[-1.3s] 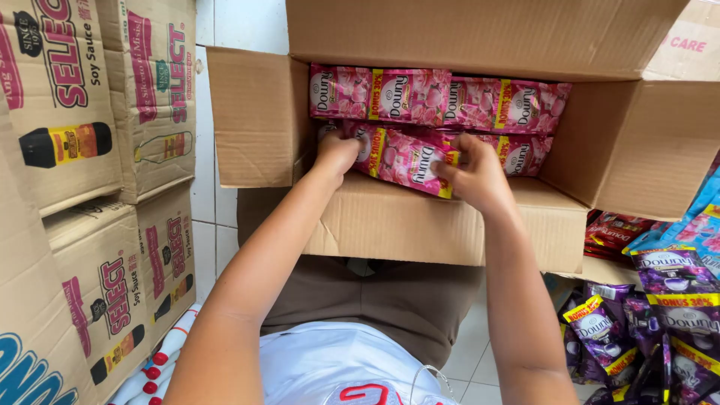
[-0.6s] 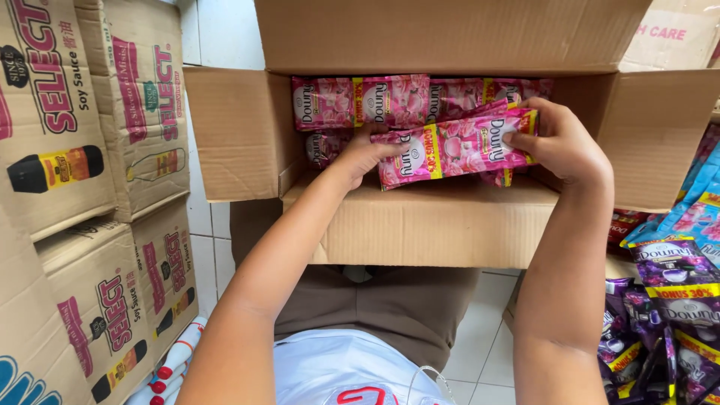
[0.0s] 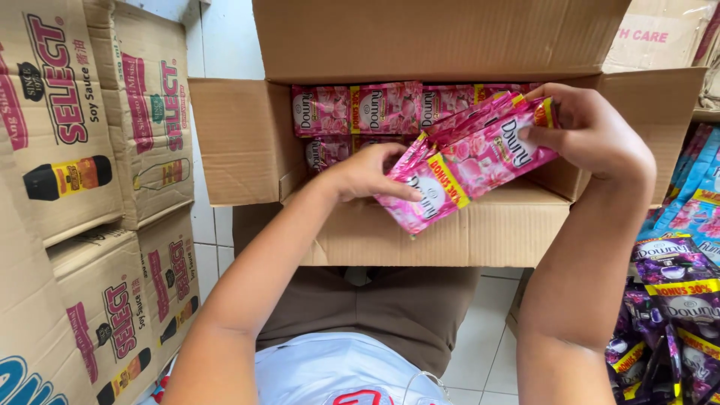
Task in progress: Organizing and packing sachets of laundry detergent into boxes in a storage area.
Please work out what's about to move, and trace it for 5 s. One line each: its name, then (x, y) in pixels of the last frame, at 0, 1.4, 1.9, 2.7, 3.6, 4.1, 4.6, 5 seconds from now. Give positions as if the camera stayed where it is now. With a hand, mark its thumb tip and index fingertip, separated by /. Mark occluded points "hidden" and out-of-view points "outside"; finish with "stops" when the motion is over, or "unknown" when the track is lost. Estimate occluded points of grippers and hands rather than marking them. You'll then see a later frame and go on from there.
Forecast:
pink Downy sachet bundle: (467, 161) (468, 150) (473, 162) (496, 177) hidden hidden hidden hidden
left hand: (415, 198)/(418, 160) (430, 155)/(432, 159) (447, 168)/(444, 161) (470, 191)/(462, 173) outside unknown
right hand: (521, 134)/(518, 112) (443, 178)/(448, 165) (481, 194)/(486, 180) (501, 221)/(502, 197) outside outside unknown

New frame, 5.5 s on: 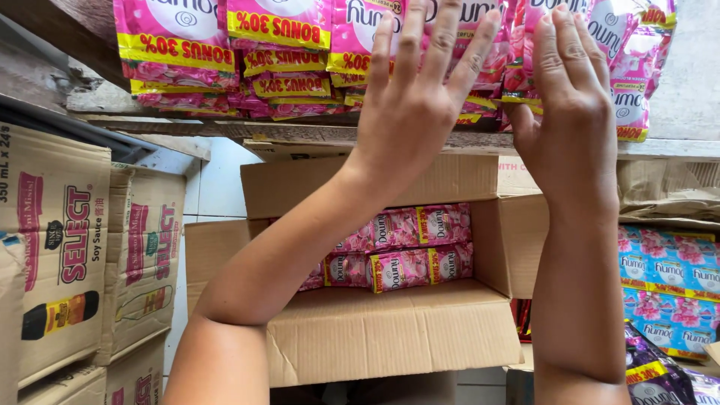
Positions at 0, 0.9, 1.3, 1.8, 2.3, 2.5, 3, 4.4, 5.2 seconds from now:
pink Downy sachet bundle: (422, 267) (422, 267) (422, 267) (428, 269) (430, 269) (431, 266) (431, 290) (403, 234) outside
left hand: (441, 73)/(488, 19) (459, 102)/(505, 55) (430, 226)/(450, 198) (390, 273)/(384, 261) (404, 273)/(395, 261) (409, 273)/(406, 260) (428, 297)/(416, 273) (386, 303)/(374, 203) outside
right hand: (516, 108)/(545, 28) (516, 112)/(557, 57) (467, 223)/(480, 192) (409, 284)/(416, 288) (408, 286)/(417, 288) (413, 288)/(425, 283) (452, 319)/(431, 301) (446, 305)/(476, 226) outside

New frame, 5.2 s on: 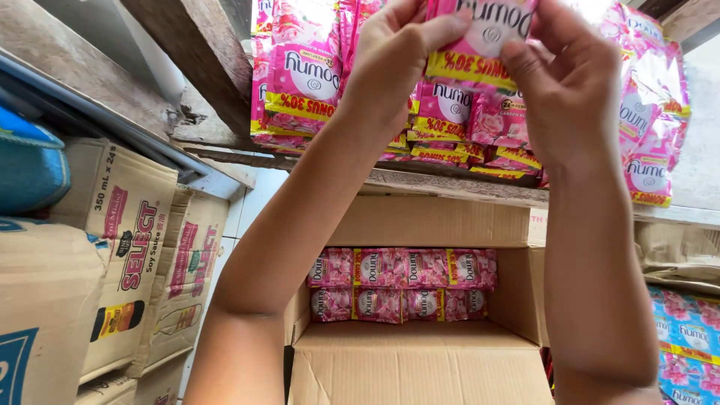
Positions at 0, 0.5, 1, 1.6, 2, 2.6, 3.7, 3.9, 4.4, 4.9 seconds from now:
pink Downy sachet bundle: (481, 32) (462, 53) (463, 60) (443, 120) hidden hidden hidden hidden hidden hidden
pink Downy sachet bundle: (450, 268) (450, 268) (450, 268) (450, 268) (450, 268) (434, 284) (443, 283) (443, 279) (445, 286) (433, 328)
left hand: (462, 15)/outside (447, 59)/(413, 19) (421, 122)/(444, 83) (436, 201)/(438, 172) (407, 295)/(401, 275) (404, 308)/(404, 302) (422, 294)/(420, 291) (426, 295)/(422, 291) (440, 293)/(439, 291) (441, 288)/(452, 309)
right hand: (507, 37)/outside (455, 127)/(495, 62) (478, 122)/(481, 79) (458, 200)/(481, 169) (422, 276)/(429, 253) (427, 284)/(426, 283) (445, 291)/(442, 287) (447, 294)/(444, 288) (454, 302)/(455, 295) (441, 355)/(452, 335)

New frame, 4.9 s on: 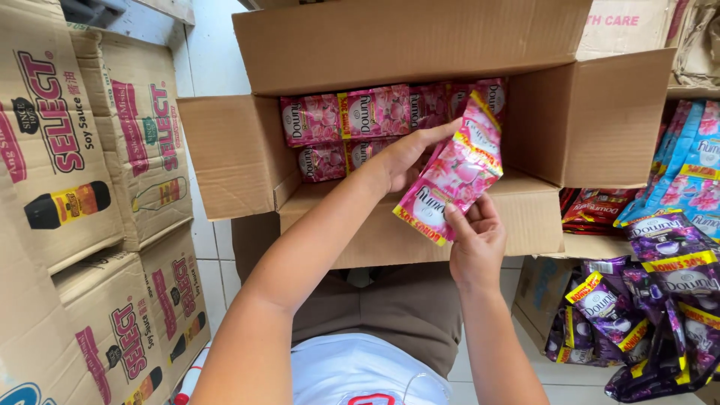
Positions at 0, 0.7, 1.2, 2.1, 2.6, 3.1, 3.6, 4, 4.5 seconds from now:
pink Downy sachet bundle: (456, 171) (428, 171) (431, 166) (462, 177) (433, 182) (446, 150) (389, 149) (400, 178) (394, 181)
left hand: (458, 122)/(471, 149) (421, 142)/(424, 123) (420, 163)/(432, 129) (451, 186)/(451, 135) (397, 210)/(412, 165) (393, 134)/(396, 133) (381, 105)/(400, 104) (361, 110)/(394, 104) (408, 190)/(408, 156)
right hand: (454, 204)/(468, 181) (434, 201)/(452, 164) (478, 150)/(479, 119) (485, 165)/(508, 131) (487, 119)/(467, 105) (497, 160)/(522, 120) (436, 209)/(419, 196) (427, 171)/(439, 134) (443, 159)/(447, 116)

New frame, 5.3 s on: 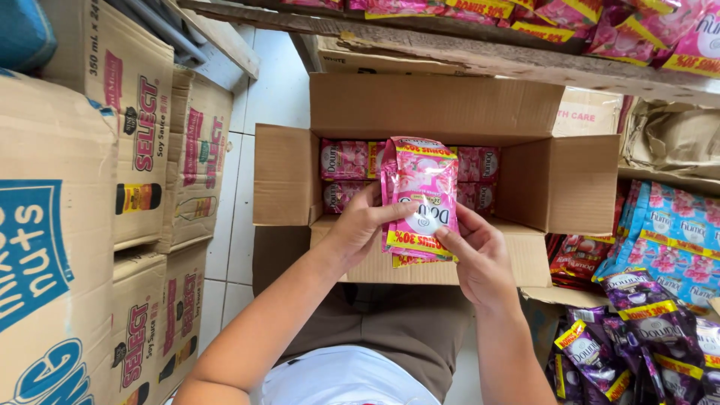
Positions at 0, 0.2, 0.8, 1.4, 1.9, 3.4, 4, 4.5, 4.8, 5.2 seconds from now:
pink Downy sachet bundle: (421, 197) (412, 179) (353, 55) outside outside hidden hidden hidden hidden hidden
pink Downy sachet bundle: (358, 160) (358, 160) (358, 160) (358, 160) (358, 160) (358, 160) (358, 160) (380, 162) (381, 157) (378, 153)
left hand: (412, 205)/(415, 183) (391, 178)/(403, 159) (328, 90)/outside outside outside (394, 34)/outside (404, 179)/(408, 180) (395, 191)/(401, 190) (396, 194)/(398, 191) (389, 192)/(394, 190)
right hand: (444, 231)/(445, 204) (432, 221)/(437, 183) (378, 152)/(398, 78) outside outside (459, 49)/(474, 6) (472, 171)/(472, 152) (428, 178)/(429, 166) (410, 169)/(413, 157) (412, 177)/(412, 170)

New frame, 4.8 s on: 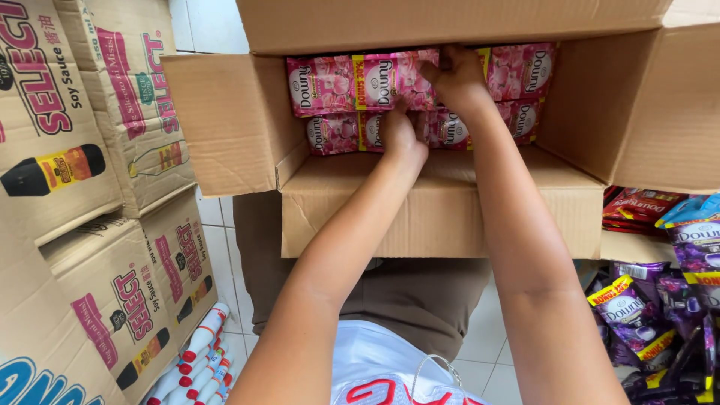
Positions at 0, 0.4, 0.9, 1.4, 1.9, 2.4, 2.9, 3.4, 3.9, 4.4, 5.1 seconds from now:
pink Downy sachet bundle: (361, 82) (362, 87) (382, 93) (442, 136) hidden hidden hidden hidden hidden hidden hidden
left hand: (402, 99)/(403, 94) (390, 99)/(398, 95) (409, 105)/(402, 107) (456, 176)/(442, 144) unknown
right hand: (419, 64)/(425, 44) (422, 78)/(423, 65) (450, 104)/(442, 101) (513, 191)/(517, 144) (670, 144)/outside unknown

